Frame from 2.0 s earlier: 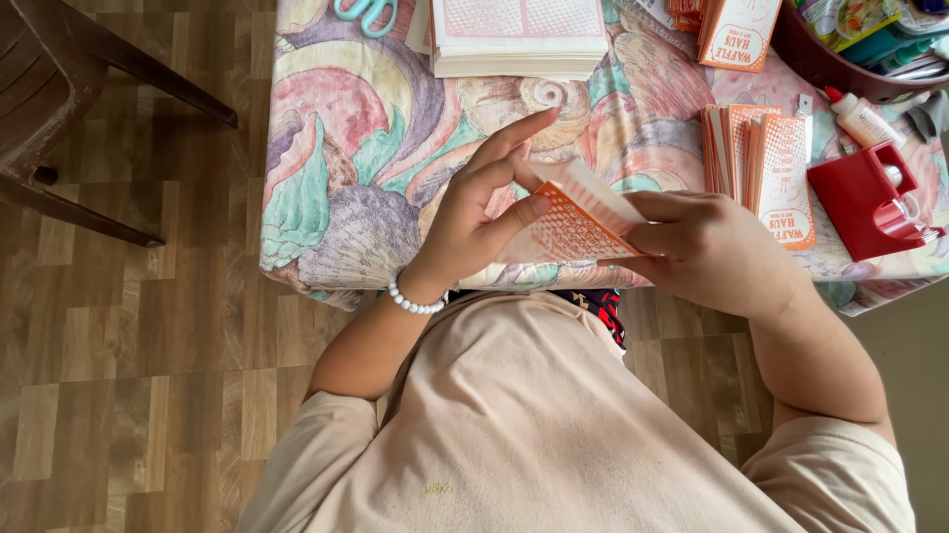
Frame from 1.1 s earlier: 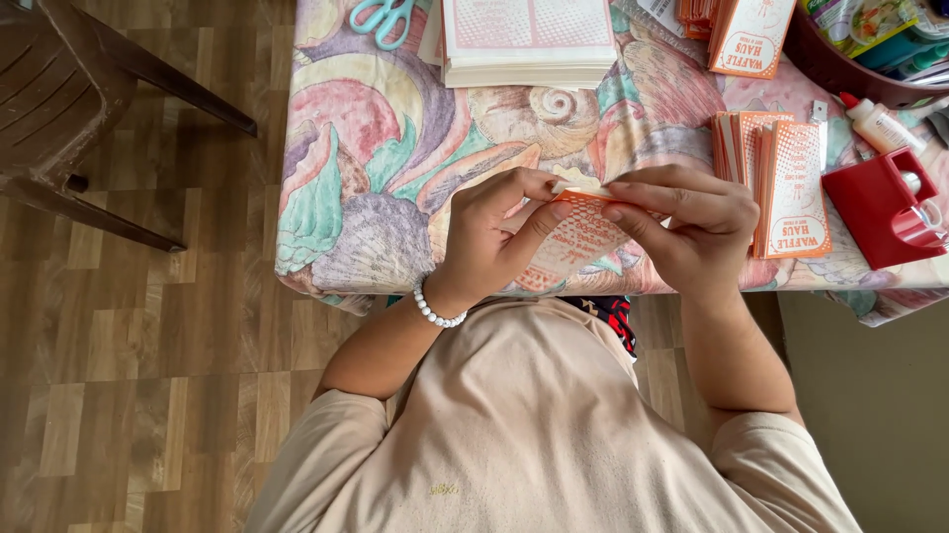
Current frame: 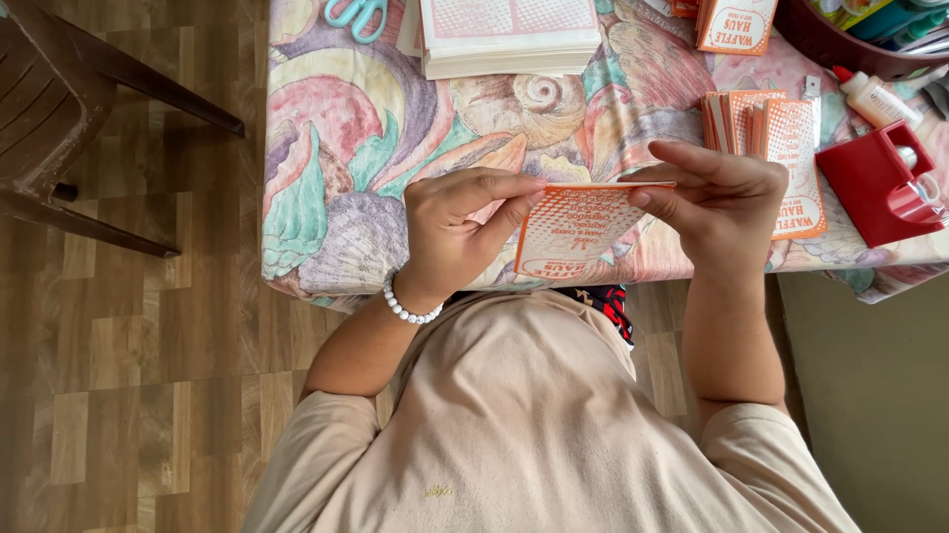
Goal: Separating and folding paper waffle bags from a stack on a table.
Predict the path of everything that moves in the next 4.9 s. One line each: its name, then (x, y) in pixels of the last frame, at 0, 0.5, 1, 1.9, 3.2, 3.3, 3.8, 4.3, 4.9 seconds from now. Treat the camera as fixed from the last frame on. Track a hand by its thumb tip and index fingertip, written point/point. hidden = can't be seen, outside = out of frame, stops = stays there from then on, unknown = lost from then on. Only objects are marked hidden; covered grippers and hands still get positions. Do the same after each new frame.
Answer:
folded orange and white waffle bag: (578, 227) (548, 154) (546, 175) (544, 172) (546, 182) (549, 184) (546, 178) (543, 180) (524, 187)
left hand: (533, 192)/(539, 184) (490, 126)/(495, 120) (467, 191)/(464, 188) (490, 205)/(497, 154) (486, 205)/(489, 149) (486, 205)/(489, 150) (487, 209)/(488, 149) (480, 210)/(490, 153) (491, 203)/(502, 143)
right hand: (631, 199)/(654, 147) (515, 167)/(557, 128) (520, 206)/(519, 202) (537, 202)/(533, 202) (573, 148)/(572, 128) (592, 143)/(593, 126) (584, 195)/(553, 199) (566, 151)/(564, 135) (535, 150)/(539, 138)

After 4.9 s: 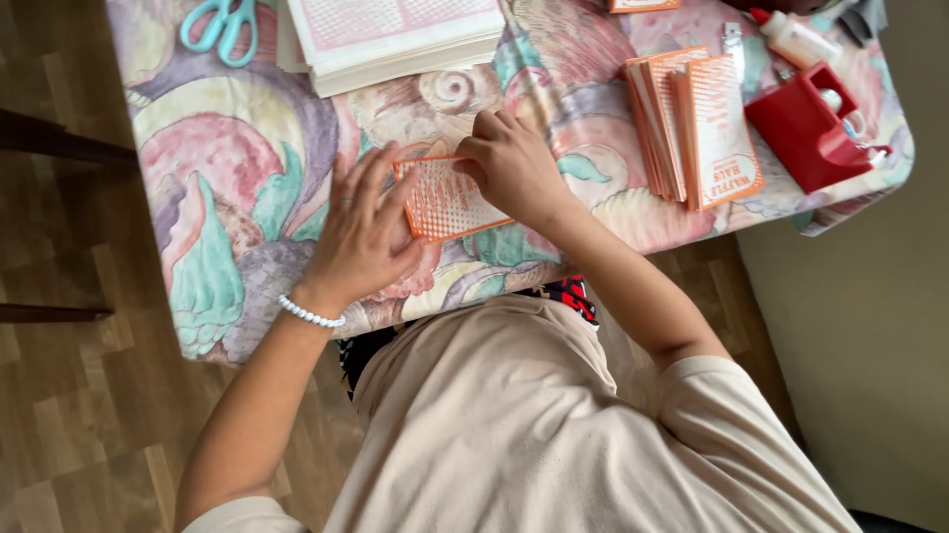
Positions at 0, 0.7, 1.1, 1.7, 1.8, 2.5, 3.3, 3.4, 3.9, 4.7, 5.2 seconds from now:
folded orange and white waffle bag: (463, 194) (735, 131) stops
bunch of unfolded printed waffle bag sheets: (393, 18) (393, 18) (393, 18) outside outside outside outside outside outside (470, 176) (451, 155)
left hand: (424, 237)/(419, 174) (396, 202)/(363, 146) (368, 186)/(329, 133) (385, 70)/(380, 22) (378, 54)/(385, 12) (402, 65)/(396, 27) (391, 47)/(384, 44) (391, 44)/(375, 25) (421, 57)/(390, 56) (409, 170)/(392, 149) (375, 158)/(366, 147)
right hand: (461, 166)/(463, 152) (701, 78)/(699, 40) (417, 61)/(399, 46) (417, 4)/(423, 3) outside outside (411, 51)/(431, 36) (417, 38)/(429, 36) (428, 23)/(444, 32) (523, 168)/(638, 75) (507, 148)/(526, 122)

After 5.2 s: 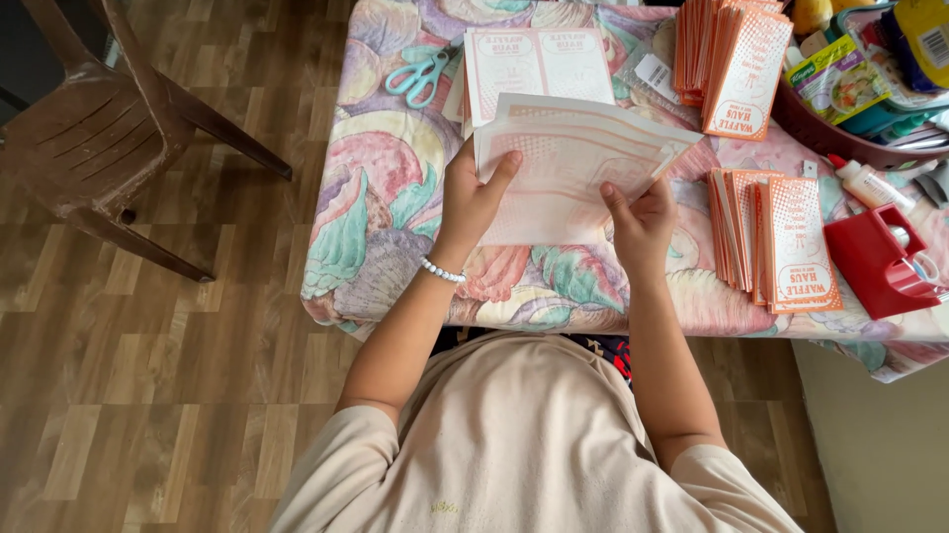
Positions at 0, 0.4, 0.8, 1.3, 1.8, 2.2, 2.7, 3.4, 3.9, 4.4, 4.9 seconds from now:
bunch of unfolded printed waffle bag sheets: (566, 167) (558, 178) (559, 179) (558, 180) (563, 162) (577, 166) (557, 180) (567, 185) (567, 184) (560, 182) (558, 190)
left hand: (520, 148)/(513, 142) (513, 143)/(503, 135) (510, 138)/(505, 131) (498, 143)/(495, 140) (496, 145)/(498, 125) (509, 143)/(518, 138) (493, 180)/(439, 119) (493, 169)/(496, 170) (496, 165)/(500, 165) (497, 166)/(496, 177) (488, 165)/(489, 172)
right hand: (604, 183)/(624, 168) (615, 184)/(632, 165) (619, 181)/(628, 169) (611, 187)/(624, 169) (609, 173)/(629, 160) (596, 182)/(710, 127) (628, 168)/(643, 168) (631, 183)/(653, 161) (633, 185)/(669, 153) (573, 138)/(576, 124) (621, 148)/(629, 149)

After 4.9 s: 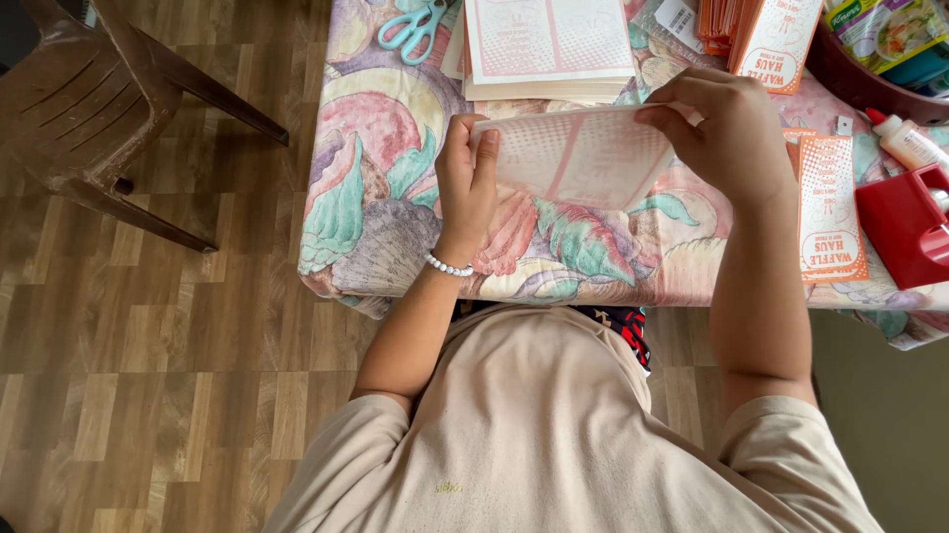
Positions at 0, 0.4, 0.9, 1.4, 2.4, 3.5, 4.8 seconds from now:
bunch of unfolded printed waffle bag sheets: (568, 155) (572, 147) (574, 140) (576, 145) (579, 170) (572, 225) (572, 226)
left hand: (490, 129)/(492, 137) (488, 130)/(490, 135) (485, 124)/(492, 127) (492, 131)/(497, 132) (498, 143)/(494, 166) (501, 160)/(517, 154) (513, 165)/(507, 171)
right hand: (639, 107)/(648, 108) (646, 134)/(686, 76) (654, 131)/(679, 112) (642, 150)/(682, 117) (615, 103)/(613, 107) (582, 157)/(576, 160) (578, 175)/(543, 166)

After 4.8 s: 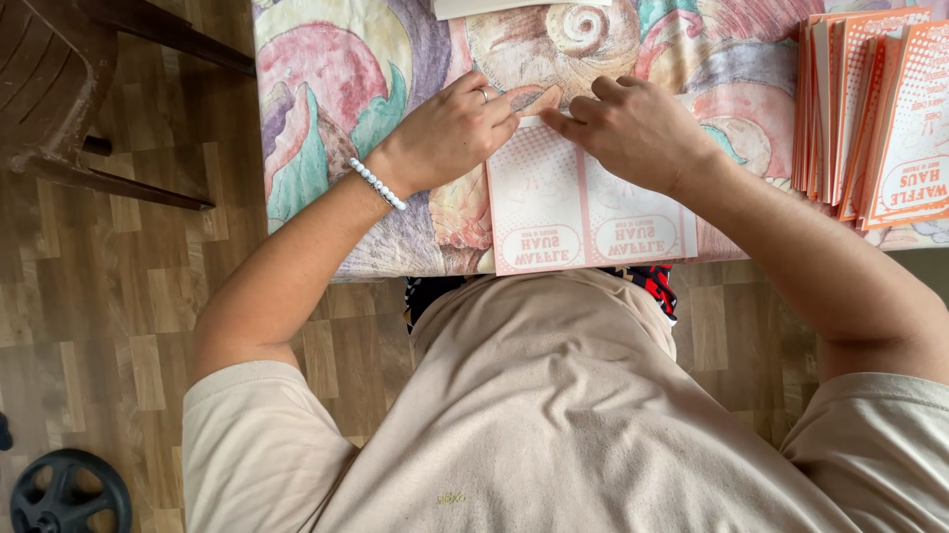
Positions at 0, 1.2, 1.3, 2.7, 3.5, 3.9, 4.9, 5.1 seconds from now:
left hand: (506, 122)/(500, 129) (513, 143)/(541, 109) (515, 143)/(539, 113) (539, 151)/(566, 108) (560, 143)/(578, 128) (566, 136)/(591, 110) (570, 133)/(603, 103) (599, 138)/(601, 94)
right hand: (591, 124)/(546, 115) (591, 119)/(586, 115) (587, 121)/(588, 117) (606, 112)/(619, 119) (671, 104)/(662, 121) (672, 106)/(663, 122) (688, 92)/(703, 103) (725, 85)/(703, 90)

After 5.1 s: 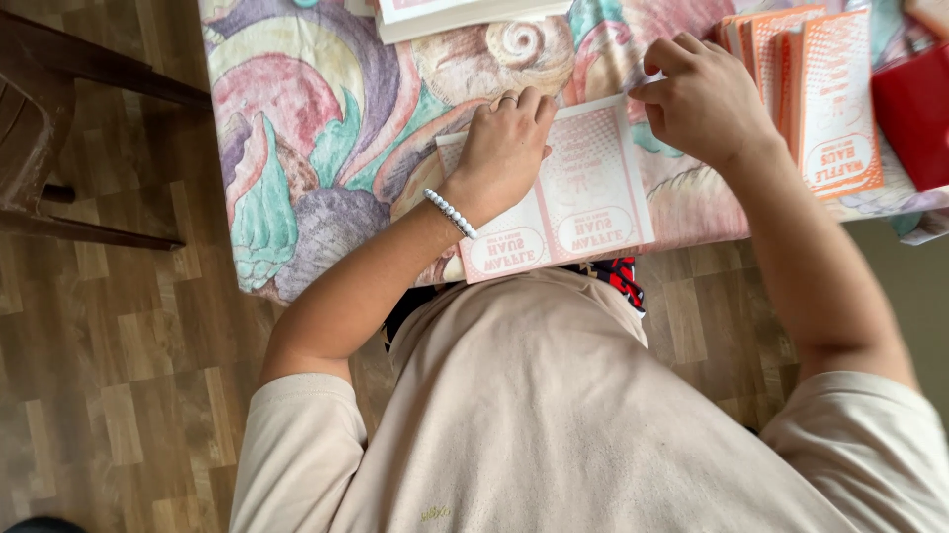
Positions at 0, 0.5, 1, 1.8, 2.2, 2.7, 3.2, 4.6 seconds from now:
bunch of unfolded printed waffle bag sheets: (543, 190) (542, 188) (533, 114) (554, 152) (537, 162) (532, 200) (515, 210) (514, 193)
left hand: (547, 150)/(544, 109) (532, 135)/(538, 133) (454, 144)/(457, 109) (435, 179)/(457, 169) (435, 175)/(455, 156) (444, 162)/(456, 182) (448, 164)/(432, 181) (422, 136)/(428, 106)
right hand: (654, 94)/(635, 100) (698, 168)/(742, 122) (562, 133)/(600, 79) (578, 148)/(616, 112) (566, 161)/(598, 130) (591, 139)/(628, 86) (438, 111)/(446, 112) (445, 114)/(436, 121)

